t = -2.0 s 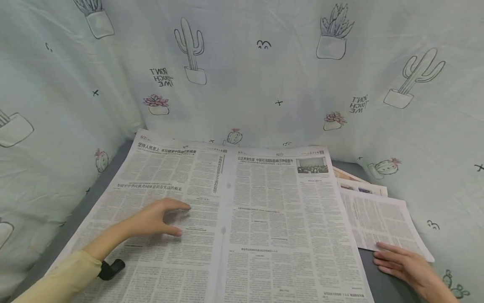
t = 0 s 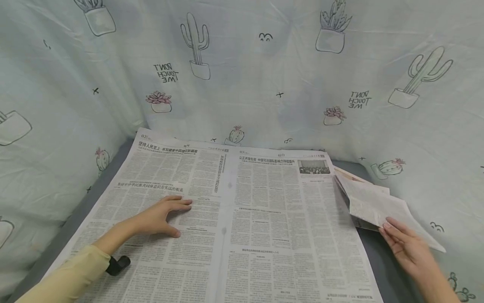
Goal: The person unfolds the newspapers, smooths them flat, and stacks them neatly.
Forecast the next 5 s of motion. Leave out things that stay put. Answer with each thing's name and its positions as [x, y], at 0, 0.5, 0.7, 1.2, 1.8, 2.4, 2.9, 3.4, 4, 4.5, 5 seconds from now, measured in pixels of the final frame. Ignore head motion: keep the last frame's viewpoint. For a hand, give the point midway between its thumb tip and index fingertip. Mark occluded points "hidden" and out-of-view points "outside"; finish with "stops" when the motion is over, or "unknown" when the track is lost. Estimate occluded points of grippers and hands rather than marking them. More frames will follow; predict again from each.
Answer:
newspaper with red masthead and cartoon page: [382, 210] [353, 214] [335, 215] [298, 212] [273, 209] [265, 205] [257, 223] [252, 229] [254, 228] [255, 217] [250, 214]
right hand: [389, 225] [351, 232] [331, 234] [287, 228] [255, 221] [248, 225] [304, 217] [305, 227] [279, 242] [273, 235] [276, 228]

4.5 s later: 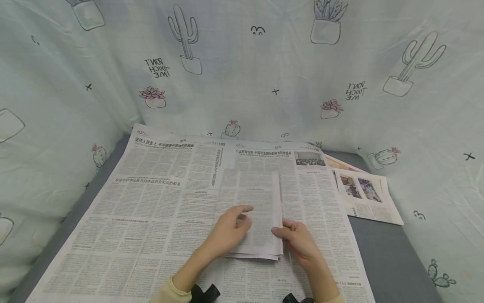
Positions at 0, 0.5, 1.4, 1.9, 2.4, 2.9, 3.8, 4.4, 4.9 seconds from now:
newspaper with red masthead and cartoon page: [251, 210] [246, 207] [246, 205] [250, 204] [254, 204] [262, 203] [265, 200] stops
left hand: [249, 215] [264, 224] [252, 217] [251, 222] [251, 221] [248, 217] [242, 213] [240, 213] [233, 209]
right hand: [269, 227] [271, 221] [269, 225] [270, 228] [272, 227] [279, 224] [287, 220] [293, 219] [301, 216]

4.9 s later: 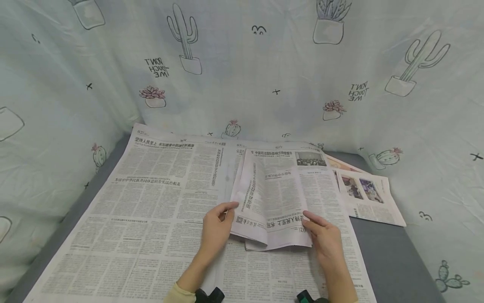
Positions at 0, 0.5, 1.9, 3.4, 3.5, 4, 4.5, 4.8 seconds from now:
newspaper with red masthead and cartoon page: [269, 200] [255, 199] [256, 203] [256, 203] [256, 203] [252, 202] stops
left hand: [232, 210] [189, 205] [185, 209] [187, 215] [186, 215] [183, 214] [180, 211] [180, 209]
right hand: [302, 217] [309, 218] [311, 220] [310, 222] [310, 223] [309, 222] [314, 220] [316, 221]

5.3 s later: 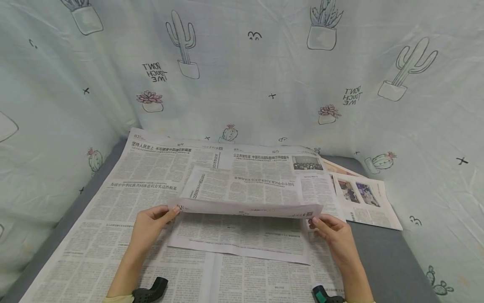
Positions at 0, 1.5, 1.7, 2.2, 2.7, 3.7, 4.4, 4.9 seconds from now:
newspaper with red masthead and cartoon page: [245, 207] [245, 208] [245, 208] [245, 210] [243, 214] [248, 189] [246, 205] [247, 208]
left hand: [175, 213] [177, 211] [176, 211] [175, 209] [167, 187] [196, 166] [196, 180] [192, 185]
right hand: [312, 220] [312, 218] [312, 218] [314, 218] [324, 200] [309, 163] [299, 191] [300, 195]

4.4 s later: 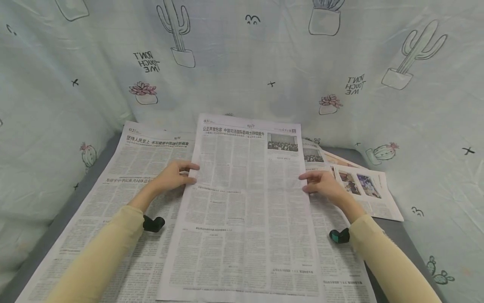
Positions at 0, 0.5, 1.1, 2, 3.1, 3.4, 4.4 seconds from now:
newspaper with red masthead and cartoon page: [247, 200] [247, 203] [248, 204] [246, 204] [233, 205] [235, 205] [239, 204]
left hand: [195, 176] [191, 181] [191, 182] [269, 209] [280, 211] [276, 206] [273, 217]
right hand: [300, 184] [302, 189] [301, 190] [309, 208] [284, 208] [293, 207] [295, 215]

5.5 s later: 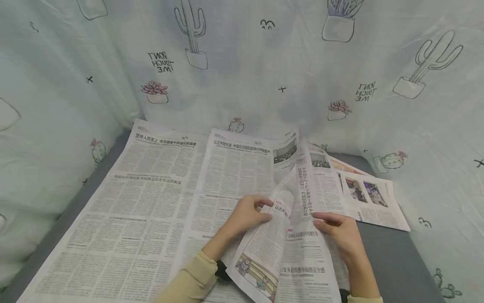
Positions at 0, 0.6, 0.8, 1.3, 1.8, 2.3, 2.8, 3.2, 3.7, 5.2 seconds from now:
newspaper with red masthead and cartoon page: [253, 210] [262, 213] [255, 213] [240, 213] [231, 212] [224, 213] stops
left hand: [270, 213] [204, 189] [175, 191] [136, 197] [112, 201] [89, 209] [80, 212] [79, 211] [78, 211] [173, 200]
right hand: [313, 219] [339, 223] [347, 224] [354, 225] [355, 231] [355, 234] [352, 236] [353, 235] [354, 235] [371, 225]

